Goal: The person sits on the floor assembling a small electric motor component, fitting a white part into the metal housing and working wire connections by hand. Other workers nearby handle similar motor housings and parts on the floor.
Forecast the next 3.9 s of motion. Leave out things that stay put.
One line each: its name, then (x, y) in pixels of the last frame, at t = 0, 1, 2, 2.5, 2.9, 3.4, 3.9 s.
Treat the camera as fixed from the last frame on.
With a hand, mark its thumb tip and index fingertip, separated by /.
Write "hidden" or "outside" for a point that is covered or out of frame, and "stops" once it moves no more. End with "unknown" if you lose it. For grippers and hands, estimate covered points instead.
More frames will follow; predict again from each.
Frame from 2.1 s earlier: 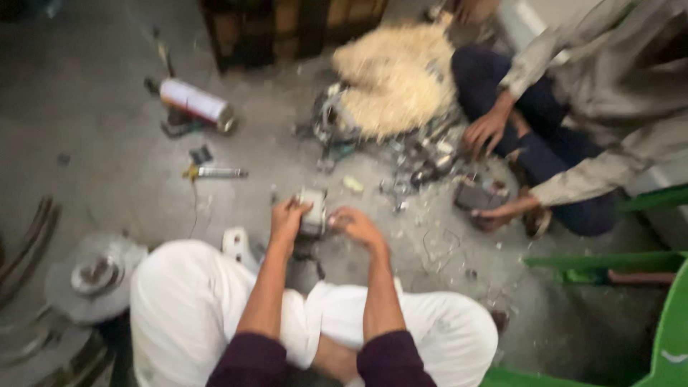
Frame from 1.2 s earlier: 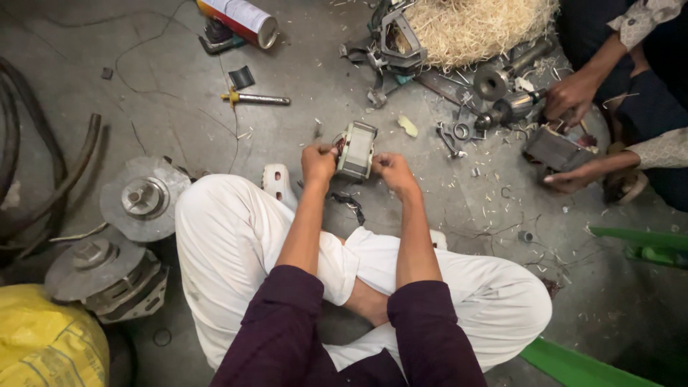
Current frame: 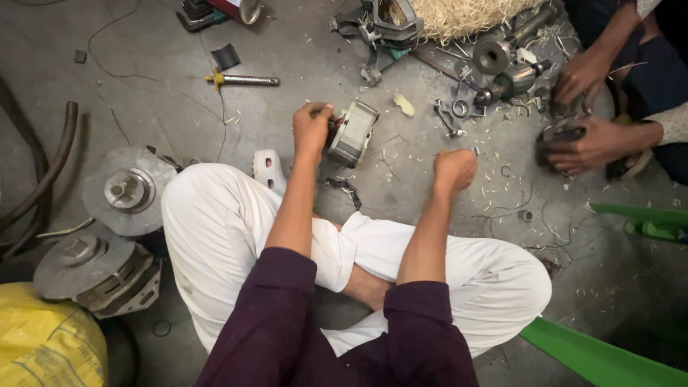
left hand: (330, 111)/(331, 113) (330, 117)/(328, 120) (336, 106)/(335, 109) (339, 119)/(346, 127) (345, 128)/(345, 128) (349, 113)/(349, 113) (347, 118)/(353, 124)
right hand: (442, 154)/(446, 159) (363, 157)/(360, 149) (437, 153)/(444, 153) (380, 156)/(384, 140) (371, 157)/(365, 146) (383, 141)/(380, 137) (405, 147)/(409, 121)

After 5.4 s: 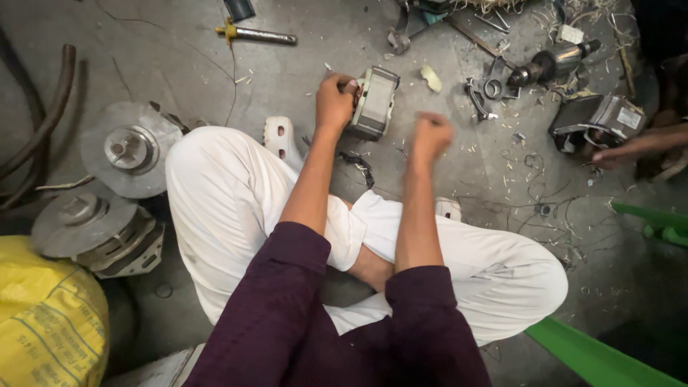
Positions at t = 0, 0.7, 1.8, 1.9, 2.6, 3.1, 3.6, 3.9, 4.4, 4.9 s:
grey metal motor stator with copper windings: (373, 103) (371, 103) (382, 115) (380, 115) (387, 109) (388, 117) (387, 116) (380, 117) (380, 121) (382, 123)
left hand: (352, 82)/(350, 82) (353, 87)/(359, 93) (361, 110)/(361, 108) (356, 107)/(356, 108) (363, 97)/(367, 89) (386, 115)/(368, 90) (365, 113)/(367, 119) (358, 114)/(356, 117) (360, 98)/(361, 94) (360, 110)/(362, 114)
right hand: (427, 119)/(424, 111) (399, 137)/(402, 128) (392, 142)/(392, 133) (392, 142)/(392, 134) (492, 124)/(495, 132) (414, 128)/(425, 99) (397, 138)/(392, 135) (386, 138)/(380, 129) (496, 147)/(495, 143) (407, 155)/(405, 151)

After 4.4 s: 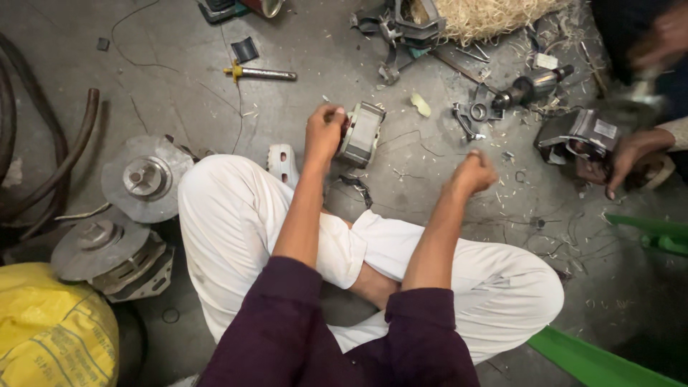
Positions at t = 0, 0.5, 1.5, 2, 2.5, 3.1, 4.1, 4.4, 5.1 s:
left hand: (342, 113)/(343, 110) (341, 123)/(344, 127) (339, 113)/(338, 115) (347, 120)/(351, 126) (343, 132)/(346, 134) (338, 120)/(336, 105) (337, 135)/(336, 135) (339, 135)/(334, 135) (345, 107)/(346, 108)
right hand: (470, 153)/(469, 150) (385, 161)/(383, 157) (375, 138)/(373, 133) (424, 142)/(440, 122) (376, 163)/(375, 161) (448, 147)/(468, 142) (371, 162)/(367, 159) (373, 162)/(368, 159) (376, 147)/(375, 142)

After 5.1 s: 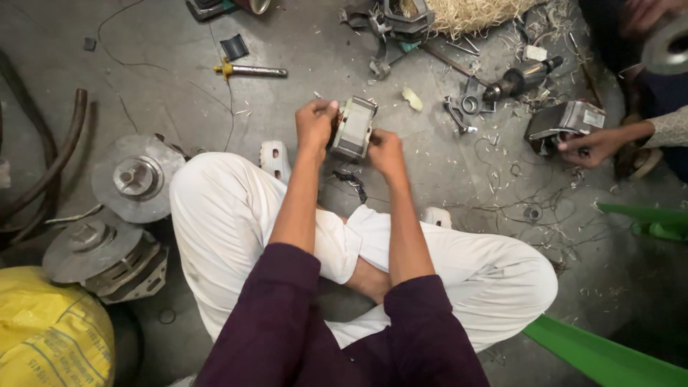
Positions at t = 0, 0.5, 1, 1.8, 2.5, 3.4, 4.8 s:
grey metal motor stator with copper windings: (353, 129) (353, 130) (350, 125) (372, 114) (365, 134) (362, 138) (360, 140)
left hand: (337, 100)/(338, 100) (337, 108)/(343, 117) (335, 110)/(340, 117) (351, 107)/(349, 109) (360, 102)/(364, 102) (344, 135)/(346, 131) (340, 143)/(341, 140)
right hand: (369, 139)/(368, 134) (442, 141)/(455, 131) (370, 144)/(370, 139) (382, 118)/(382, 104) (453, 133)/(472, 125) (375, 159)/(371, 149) (378, 164)/(374, 158)

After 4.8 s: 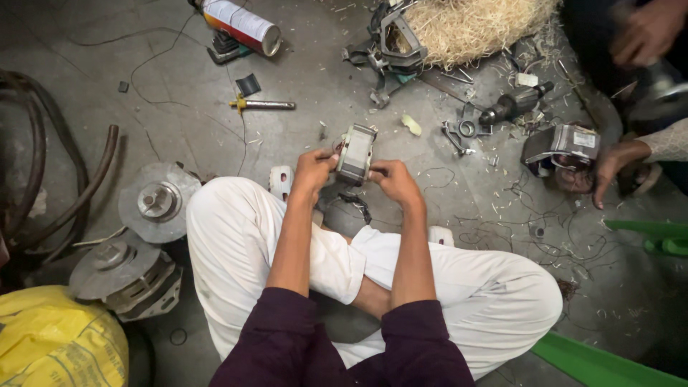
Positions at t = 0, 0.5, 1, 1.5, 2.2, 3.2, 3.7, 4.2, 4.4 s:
left hand: (336, 158)/(338, 155) (333, 141)/(331, 140) (338, 142)/(345, 149) (336, 153)/(339, 159) (341, 151)/(343, 144) (335, 151)/(342, 142) (332, 159)/(334, 157) (326, 142)/(331, 138) (328, 143)/(339, 134)
right hand: (372, 176)/(369, 170) (374, 158)/(370, 150) (411, 164)/(419, 146) (376, 178)/(374, 174) (361, 152)/(364, 148) (380, 167)/(379, 149) (367, 175)/(366, 176) (358, 147)/(362, 145) (409, 156)/(409, 155)

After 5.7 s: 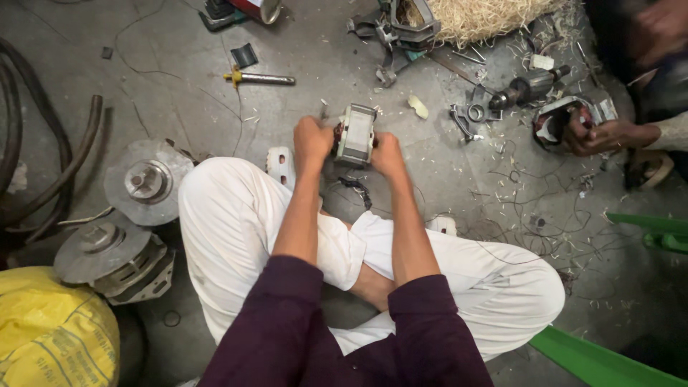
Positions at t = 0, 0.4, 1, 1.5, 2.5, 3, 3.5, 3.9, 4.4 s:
left hand: (327, 123)/(321, 127) (335, 126)/(341, 127) (333, 143)/(337, 137) (328, 120)/(328, 119) (325, 143)/(326, 141) (326, 125)/(323, 119) (335, 128)/(336, 119) (328, 133)/(331, 129) (332, 132)/(332, 132)
right hand: (362, 141)/(365, 137) (443, 143)/(457, 126) (371, 162)/(369, 156) (360, 133)/(364, 133) (372, 166)/(372, 161) (370, 144)/(366, 137) (468, 153)/(476, 146) (375, 166)/(377, 164) (363, 145)/(361, 140)

